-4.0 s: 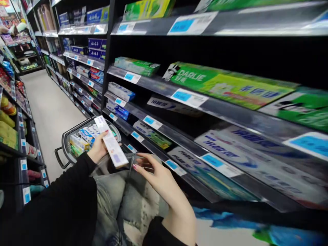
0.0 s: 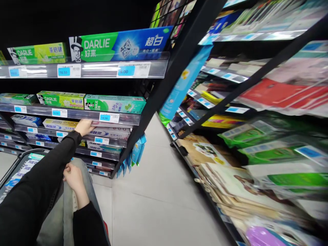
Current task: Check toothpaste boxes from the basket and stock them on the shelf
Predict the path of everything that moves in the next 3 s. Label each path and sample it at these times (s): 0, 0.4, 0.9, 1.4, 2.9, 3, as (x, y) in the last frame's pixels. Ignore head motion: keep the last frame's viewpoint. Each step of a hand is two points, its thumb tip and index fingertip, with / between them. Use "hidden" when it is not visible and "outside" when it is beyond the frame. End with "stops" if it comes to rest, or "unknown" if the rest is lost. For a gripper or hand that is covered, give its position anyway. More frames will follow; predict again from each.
pink and white toothpaste box: (110, 127) (88, 134) (58, 177) (45, 170) (62, 169) (63, 168)
left hand: (95, 126)/(95, 122) (73, 141)/(72, 134) (8, 198)/outside outside/(7, 159) (4, 166)/(29, 161) (8, 169)/(29, 161)
right hand: (65, 171)/(62, 170) (70, 160)/(69, 160) (96, 191)/(100, 157) (77, 169)/(85, 160) (96, 165)/(95, 162) (98, 164)/(96, 160)

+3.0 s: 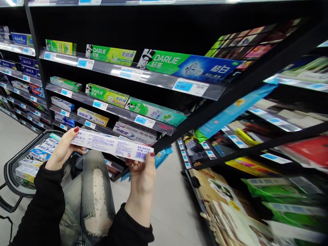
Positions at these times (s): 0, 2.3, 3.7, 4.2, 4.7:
pink and white toothpaste box: (112, 146) (90, 148) (67, 146) (63, 140) (61, 137)
right hand: (148, 150)/(139, 149) (92, 166)/(91, 157) (84, 158)/(89, 145) (88, 158)/(90, 157) (93, 154)/(93, 155)

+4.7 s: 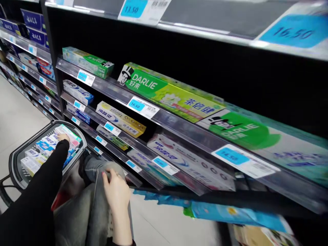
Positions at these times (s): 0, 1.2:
pink and white toothpaste box: (67, 138) (73, 144)
pink and white toothpaste box: (190, 161) (198, 161)
left hand: (75, 132)/(72, 129) (161, 147)/(168, 137)

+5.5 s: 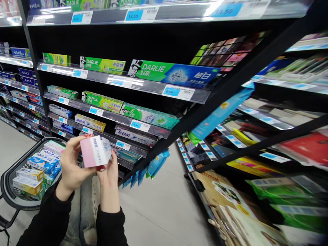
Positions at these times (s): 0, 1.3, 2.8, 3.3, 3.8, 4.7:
pink and white toothpaste box: (96, 150) (105, 148) (107, 150) (109, 159) (104, 158) (98, 156)
left hand: (101, 163)/(86, 137) (95, 144)/(87, 132) (90, 143)/(90, 134) (92, 145)/(100, 140) (77, 136)/(94, 134) (65, 145)/(74, 125)

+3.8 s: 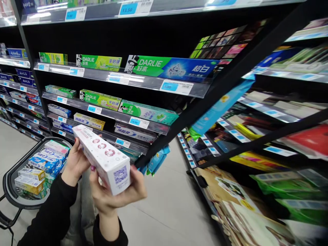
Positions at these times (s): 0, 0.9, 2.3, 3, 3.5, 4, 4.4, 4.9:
pink and white toothpaste box: (101, 156) (94, 153) (95, 148) (93, 151) (93, 147) (94, 146) (94, 144) (96, 143)
left hand: (75, 134)/(91, 132) (61, 144)/(71, 124) (64, 138)/(74, 124) (63, 150)/(65, 125) (67, 149)/(69, 126) (67, 146)/(71, 126) (67, 142)/(71, 123) (70, 133)/(74, 124)
right hand: (94, 165)/(130, 161) (117, 169)/(129, 154) (108, 161)/(122, 148) (115, 165)/(128, 147) (112, 162)/(123, 145) (110, 161)/(123, 144) (110, 160)/(121, 145) (113, 158)/(122, 145)

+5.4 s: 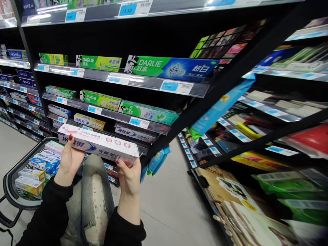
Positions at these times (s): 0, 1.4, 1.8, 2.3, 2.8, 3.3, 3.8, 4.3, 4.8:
pink and white toothpaste box: (98, 143) (96, 151) (99, 155) (102, 149) (97, 145) (94, 148) (94, 153) (98, 152) (99, 148)
left hand: (73, 133)/(77, 125) (66, 147)/(69, 127) (66, 144)/(75, 131) (72, 141)/(81, 129) (73, 139)/(78, 126) (70, 145)/(73, 129) (64, 148)/(70, 130) (66, 143)/(76, 130) (72, 138)/(78, 127)
right hand: (116, 156)/(123, 146) (118, 167)/(127, 150) (119, 170)/(132, 154) (117, 167)/(131, 152) (114, 161)/(125, 148) (112, 163)/(123, 149) (115, 168)/(125, 152) (114, 169)/(127, 153) (114, 166)/(128, 152)

